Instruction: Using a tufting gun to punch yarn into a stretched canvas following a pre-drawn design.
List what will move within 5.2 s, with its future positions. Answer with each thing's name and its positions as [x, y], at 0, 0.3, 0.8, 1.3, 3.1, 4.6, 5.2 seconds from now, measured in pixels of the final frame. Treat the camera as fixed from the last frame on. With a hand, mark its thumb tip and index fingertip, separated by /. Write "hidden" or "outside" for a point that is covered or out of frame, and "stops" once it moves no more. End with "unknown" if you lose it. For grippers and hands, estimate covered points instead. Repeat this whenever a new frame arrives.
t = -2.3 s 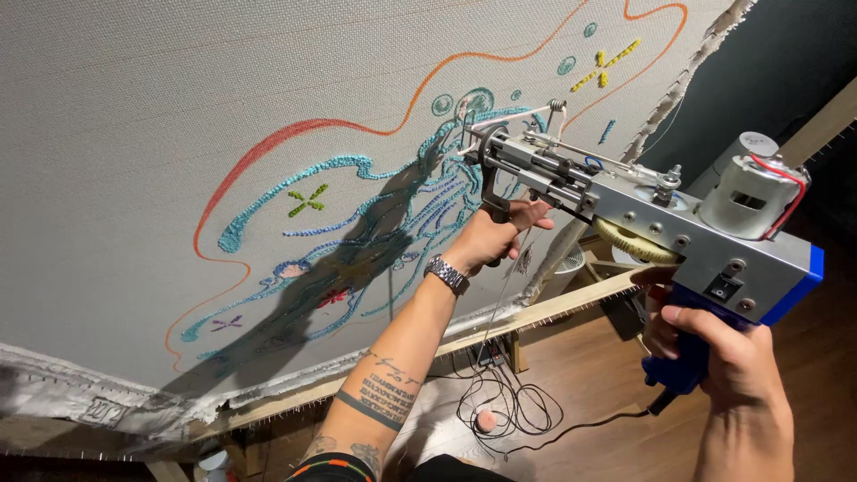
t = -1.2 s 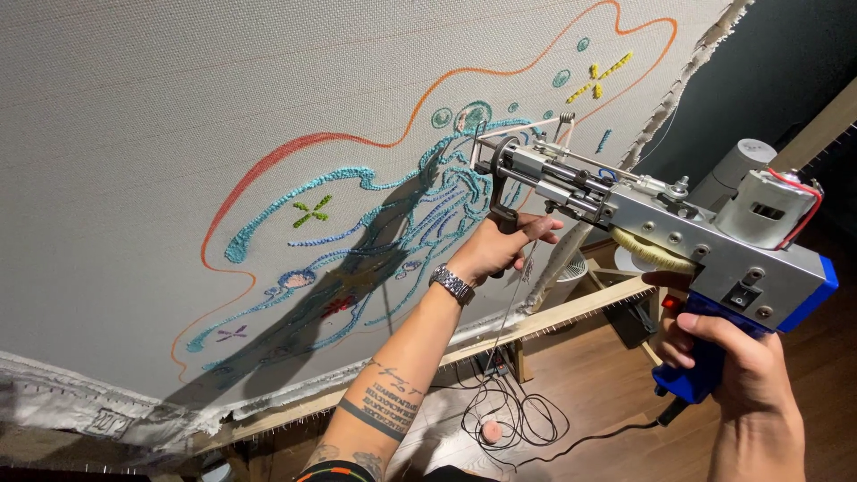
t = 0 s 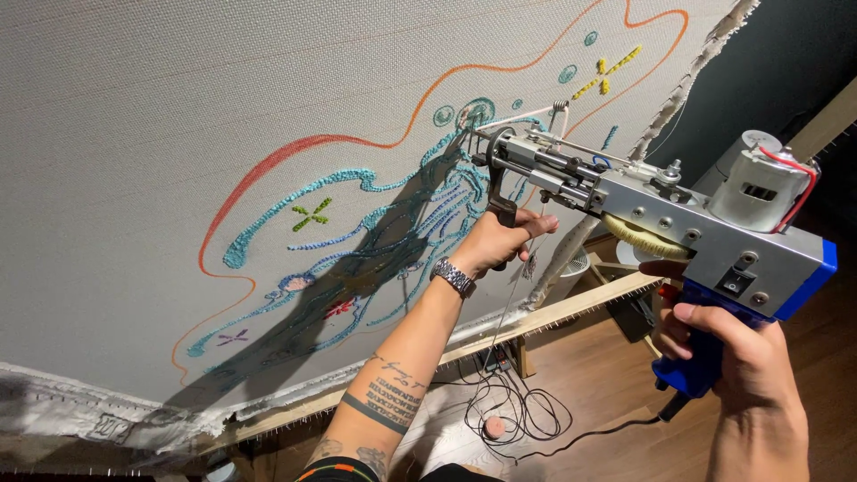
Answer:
silver and blue tufting gun: [674, 225] [676, 227] [670, 225] [649, 217] [603, 233] [647, 228] [655, 236]
left hand: [556, 219]/[555, 231] [556, 223]/[556, 232] [555, 221]/[555, 229] [547, 202]/[544, 215] [519, 183]/[525, 171] [542, 225]/[542, 230] [549, 225]/[549, 230]
right hand: [679, 310]/[678, 299] [682, 312]/[683, 301] [682, 310]/[667, 305] [648, 299]/[646, 291] [591, 299]/[591, 287] [649, 311]/[644, 301] [657, 317]/[653, 315]

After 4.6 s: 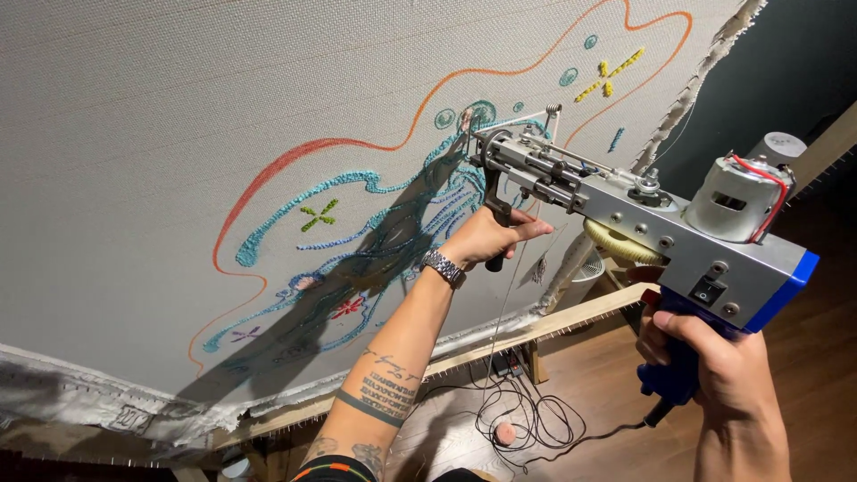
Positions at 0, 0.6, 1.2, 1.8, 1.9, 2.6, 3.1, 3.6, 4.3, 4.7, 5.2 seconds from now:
silver and blue tufting gun: [656, 230] [664, 239] [582, 229] [594, 223] [594, 223] [672, 236] [701, 245] [663, 240] [603, 226] [580, 231] [591, 229]
left hand: [550, 227]/[550, 232] [556, 227]/[557, 232] [505, 185]/[501, 186] [517, 183]/[523, 172] [516, 182]/[522, 170] [553, 208]/[562, 215] [572, 222]/[573, 227] [557, 231]/[559, 232] [522, 193]/[515, 200] [505, 189]/[486, 203] [518, 183]/[520, 177]
right hand: [657, 315]/[652, 304] [665, 320]/[661, 318] [571, 296]/[575, 281] [584, 287]/[586, 284] [584, 286]/[584, 282] [667, 325]/[680, 327] [692, 336]/[697, 322] [665, 328]/[660, 324] [598, 298]/[596, 273] [569, 298]/[571, 286] [579, 296]/[584, 295]

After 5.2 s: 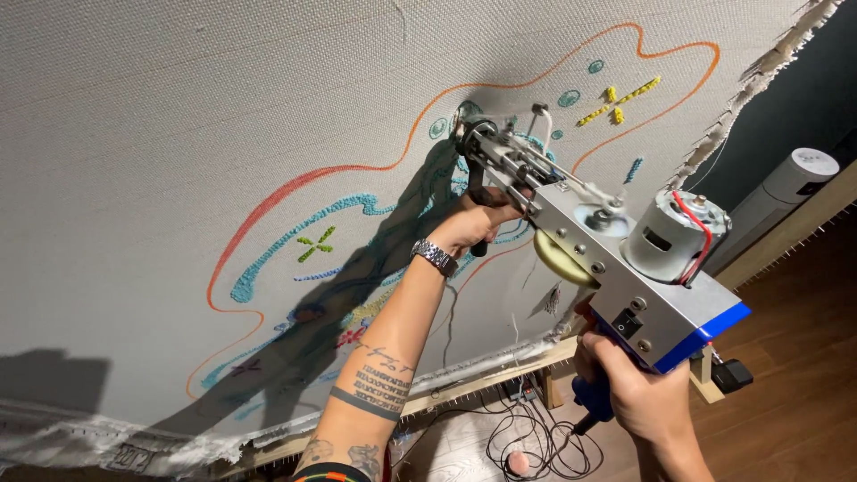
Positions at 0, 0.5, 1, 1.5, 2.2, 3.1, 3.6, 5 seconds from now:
silver and blue tufting gun: [607, 262] [630, 266] [724, 307] [762, 308] [712, 294] [736, 291] [709, 279] [772, 303]
left hand: [529, 208]/[531, 202] [541, 220]/[539, 224] [585, 260]/[597, 260] [601, 253]/[599, 257] [575, 258]/[584, 262] [580, 256]/[592, 263] [569, 253]/[581, 257] [586, 269]/[606, 269]
right hand: [592, 337]/[598, 336] [614, 342]/[627, 351] [719, 401]/[713, 394] [761, 416]/[729, 417] [706, 396]/[701, 370] [733, 399]/[750, 382] [716, 386]/[709, 355] [783, 404]/[718, 352]

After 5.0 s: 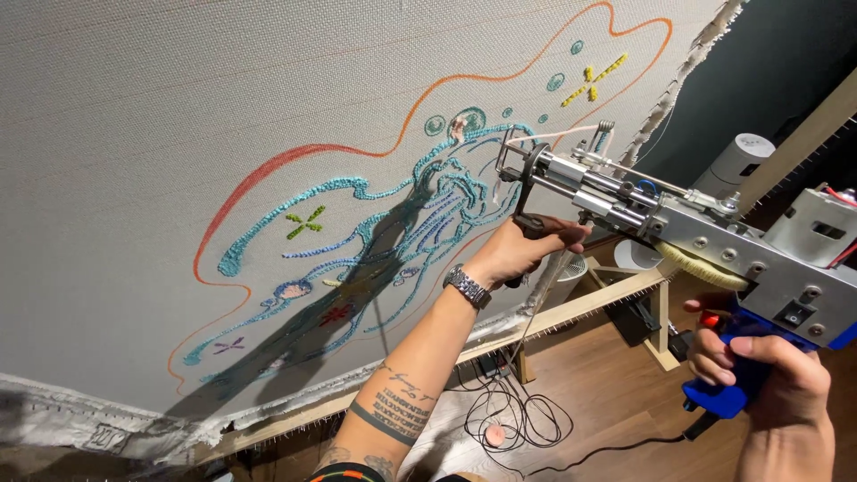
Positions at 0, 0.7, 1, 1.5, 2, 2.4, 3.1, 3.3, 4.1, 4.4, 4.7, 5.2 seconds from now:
silver and blue tufting gun: [734, 254] [678, 228] [671, 220] [579, 233] [595, 235] [599, 231] [656, 230] [703, 255] [452, 238] [398, 259] [403, 267] [416, 268]
left hand: [571, 234]/[588, 234] [558, 228]/[553, 232] [555, 220]/[550, 226] [506, 190]/[493, 203] [511, 190]/[514, 191] [515, 184]/[522, 183] [546, 211]/[551, 213] [570, 226]/[579, 230] [374, 270]/[372, 270] [325, 295]/[339, 317] [327, 297]/[340, 314] [343, 297]/[354, 314]
right hand: [744, 341]/[687, 303] [697, 324]/[677, 288] [690, 315]/[663, 284] [586, 311]/[598, 303] [585, 305]/[580, 284] [589, 303]/[582, 286] [662, 321]/[653, 294] [706, 344]/[729, 334] [568, 150]/[523, 157] [471, 142]/[480, 140] [483, 149]/[487, 152] [475, 152]/[485, 145]

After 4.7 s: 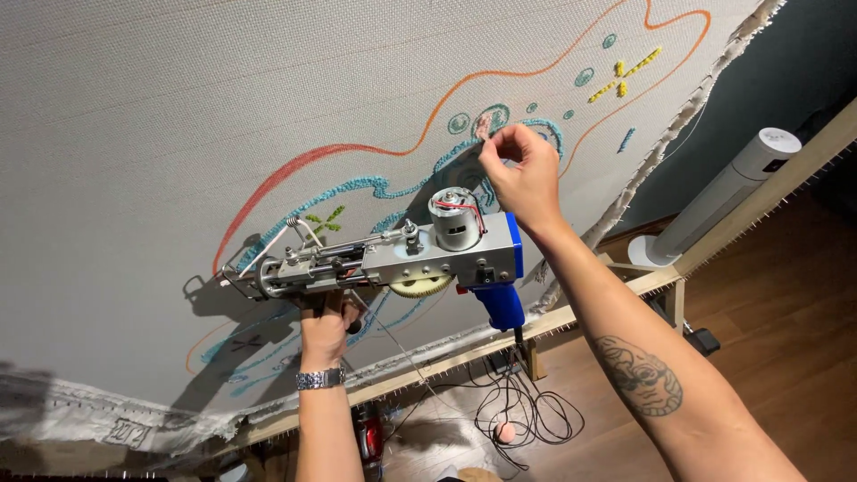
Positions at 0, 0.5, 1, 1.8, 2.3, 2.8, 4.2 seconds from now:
silver and blue tufting gun: [408, 262] [421, 264] [419, 274] [415, 288] [414, 291] [416, 293] [680, 275]
left hand: [333, 290]/[345, 307] [348, 290]/[358, 307] [348, 295]/[356, 311] [356, 299]/[361, 313] [361, 301]/[364, 313] [368, 300]/[370, 312] [548, 263]/[563, 267]
right hand: [486, 145]/[490, 149] [476, 148]/[487, 142] [487, 157]/[499, 155] [492, 137]/[496, 141] [478, 134]/[483, 134] [489, 150]/[493, 147] [697, 338]/[686, 341]

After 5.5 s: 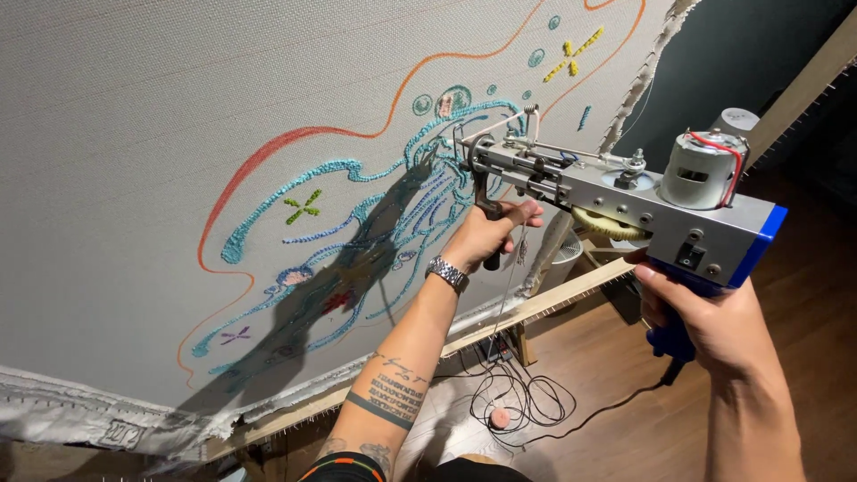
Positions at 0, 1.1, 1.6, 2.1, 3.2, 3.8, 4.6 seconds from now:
silver and blue tufting gun: [636, 209] [591, 184] [553, 201] [556, 201] [605, 195] [664, 196] [677, 194]
left hand: [533, 202]/[540, 212] [500, 167]/[505, 177] [481, 169]/[475, 178] [479, 170]/[466, 184] [513, 165]/[497, 175] [547, 176]/[554, 181] [441, 114]/[466, 116]
right hand: [639, 273]/[656, 273] [585, 241]/[599, 242] [543, 240]/[551, 272] [544, 239]/[550, 268] [596, 245]/[609, 244] [660, 264]/[669, 263] [668, 263]/[674, 249]

